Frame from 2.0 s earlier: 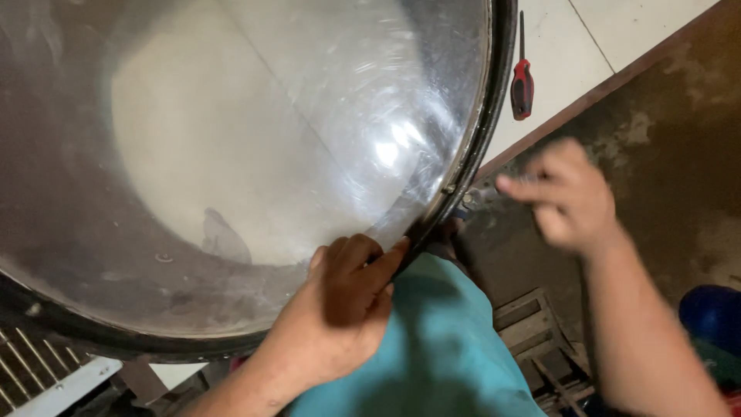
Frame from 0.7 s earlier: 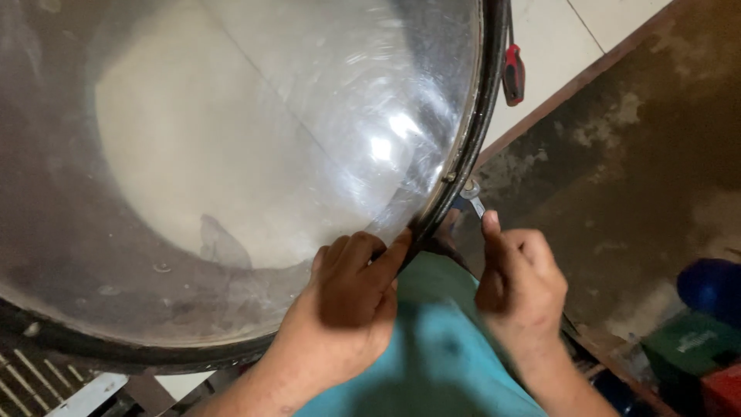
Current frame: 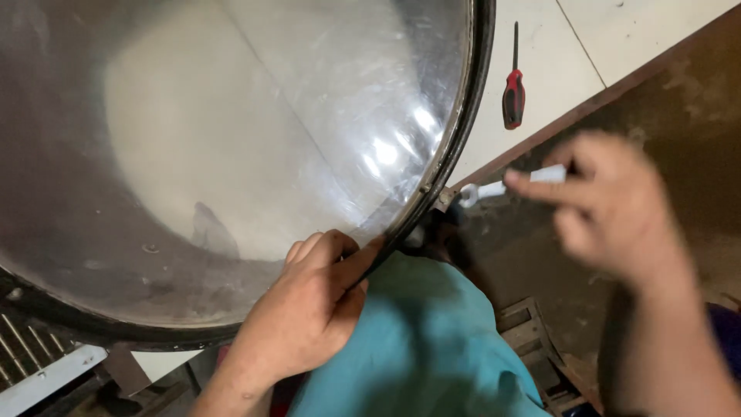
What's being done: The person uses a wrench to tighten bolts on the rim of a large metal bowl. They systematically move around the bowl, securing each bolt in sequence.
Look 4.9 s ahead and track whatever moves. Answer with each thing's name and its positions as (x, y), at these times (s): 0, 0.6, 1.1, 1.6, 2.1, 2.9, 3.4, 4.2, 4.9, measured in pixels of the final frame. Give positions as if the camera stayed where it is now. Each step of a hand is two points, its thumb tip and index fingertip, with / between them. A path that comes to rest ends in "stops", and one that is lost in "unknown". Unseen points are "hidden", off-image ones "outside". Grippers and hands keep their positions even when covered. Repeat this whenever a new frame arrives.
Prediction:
silver open-end wrench: (509, 185) (454, 225) (479, 176) (496, 208) (456, 224) (505, 166) (471, 223) (477, 147) (463, 223)
right hand: (570, 200)/(513, 178) (456, 254)/(454, 235) (536, 160)/(477, 174) (545, 226)/(502, 203) (456, 264)/(454, 232) (574, 156)/(513, 158) (489, 244)/(478, 228) (536, 116)/(474, 138) (469, 250)/(471, 235)

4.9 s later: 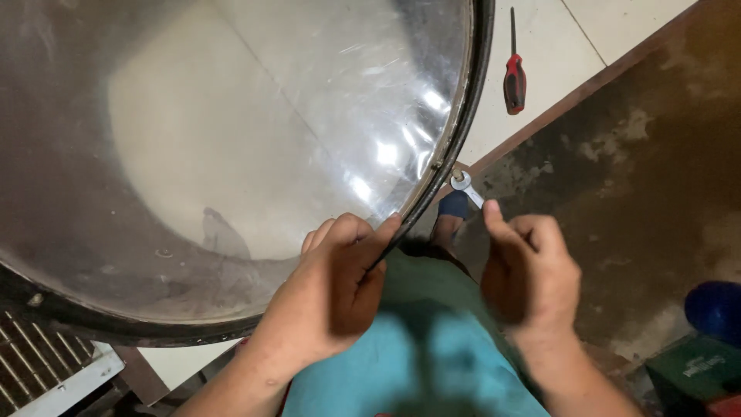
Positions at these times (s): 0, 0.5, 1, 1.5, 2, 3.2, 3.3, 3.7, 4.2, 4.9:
silver open-end wrench: (479, 203) (486, 144) (508, 182) (472, 202) (483, 132) (494, 151) (482, 137) (503, 183) (490, 196) (501, 131)
large black-rimmed drum with clear head: (226, 124) (237, 124) (232, 120) (229, 124) (243, 118) (212, 134) (215, 135) (207, 131) (184, 140) (182, 136)
left hand: (370, 269)/(405, 223) (387, 270)/(408, 224) (386, 269)/(407, 224) (372, 266)/(403, 221) (388, 266)/(407, 218) (370, 266)/(400, 220) (371, 267)/(402, 219) (362, 267)/(401, 222) (365, 265)/(389, 217) (369, 272)/(396, 219)
right hand: (487, 230)/(488, 214) (546, 123)/(483, 136) (544, 200)/(519, 176) (484, 237)/(478, 210) (528, 103)/(477, 128) (546, 151)/(493, 145) (523, 122)/(484, 133) (551, 201)/(510, 175) (519, 221)/(498, 200) (551, 129)/(499, 133)

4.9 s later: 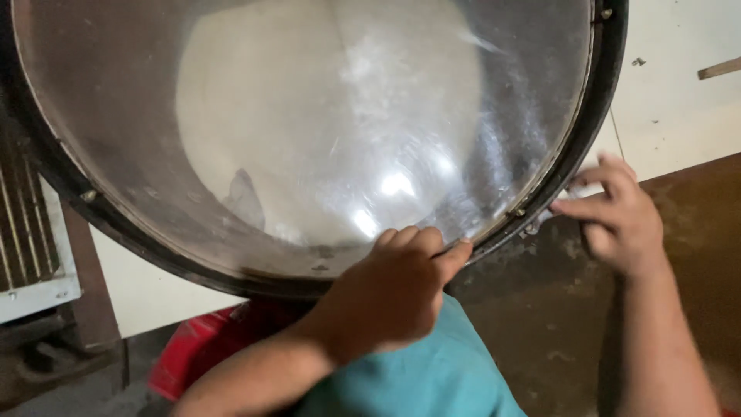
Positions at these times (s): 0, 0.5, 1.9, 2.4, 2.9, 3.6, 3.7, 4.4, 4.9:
silver open-end wrench: (557, 205) (549, 248) (575, 213) (540, 249) (532, 228) (530, 256) (528, 255) (533, 247) (557, 219)
large black-rimmed drum with clear head: (310, 102) (357, 91) (372, 106) (330, 96) (308, 99) (297, 74) (294, 72) (293, 80) (300, 87)
right hand: (599, 219)/(557, 206) (578, 280)/(561, 247) (630, 225)/(572, 211) (559, 285)/(548, 250) (504, 282)/(538, 232) (526, 293)/(532, 263) (527, 285)/(528, 263) (535, 303)/(540, 255) (594, 219)/(566, 211)

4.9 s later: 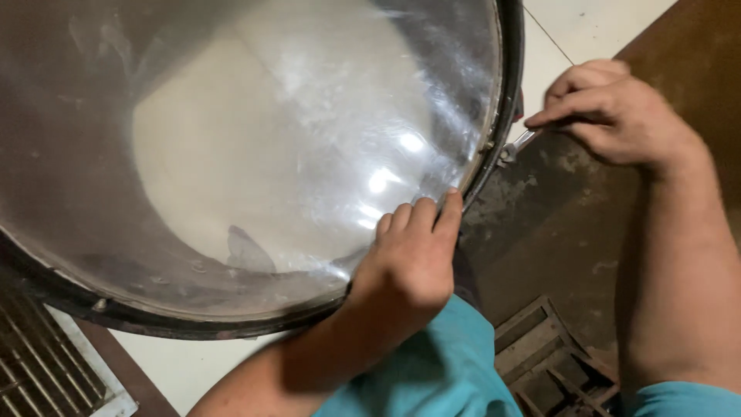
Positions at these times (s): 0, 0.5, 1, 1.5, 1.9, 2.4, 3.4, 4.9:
silver open-end wrench: (529, 136) (533, 179) (534, 161) (518, 172) (516, 156) (539, 109) (513, 176) (528, 161)
large black-rimmed drum with clear head: (243, 122) (241, 104) (266, 105) (301, 123) (300, 123) (316, 112) (318, 126) (301, 123)
left hand: (440, 242)/(453, 192) (446, 240)/(458, 195) (440, 244)/(451, 196) (451, 237)/(458, 196) (447, 239)/(462, 194) (455, 236)/(464, 194) (449, 236)/(468, 188) (456, 240)/(461, 200)
right hand: (561, 120)/(533, 124) (554, 201)/(544, 177) (567, 177)/(546, 159) (551, 209)/(529, 169) (569, 184)/(525, 152) (601, 109)/(545, 108) (548, 213)/(526, 175) (568, 181)/(538, 161)

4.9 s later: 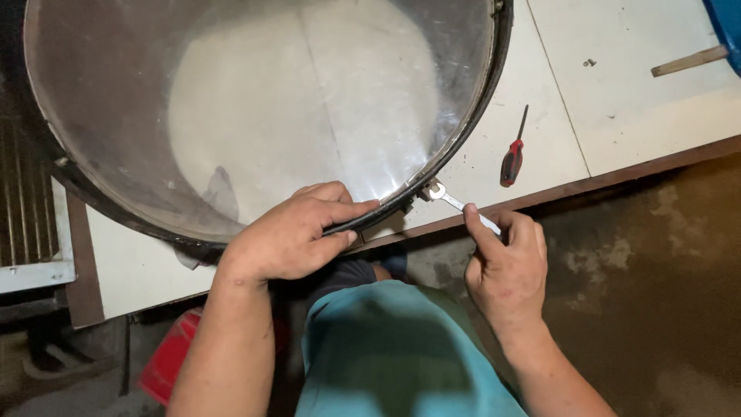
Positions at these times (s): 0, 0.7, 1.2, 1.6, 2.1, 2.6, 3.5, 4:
silver open-end wrench: (462, 208) (500, 178) (456, 214) (441, 215) (448, 207) (502, 164) (438, 208) (457, 175)
large black-rimmed drum with clear head: (257, 81) (262, 88) (260, 89) (259, 95) (256, 100) (259, 103) (256, 97) (253, 99)
right hand: (492, 243)/(467, 210) (554, 212)/(510, 170) (477, 272)/(466, 217) (450, 262)/(446, 218) (462, 251)/(449, 213) (542, 196)/(511, 160) (443, 262)/(441, 210) (490, 209)/(460, 170)

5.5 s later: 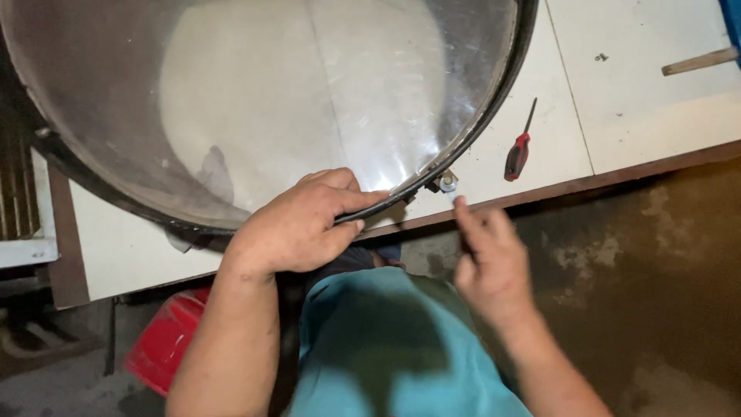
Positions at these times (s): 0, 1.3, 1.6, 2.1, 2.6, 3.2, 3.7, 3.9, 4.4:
silver open-end wrench: (456, 202) (447, 202) (455, 201) (493, 153) (466, 200) (449, 200) (462, 165) (510, 158) (455, 206)
right hand: (473, 259)/(459, 200) (448, 244)/(445, 205) (459, 251)/(456, 209) (509, 144)/(493, 142) (493, 244)/(472, 197) (458, 253)/(453, 201) (497, 141)/(465, 150) (560, 204)/(515, 153) (473, 253)/(462, 200)

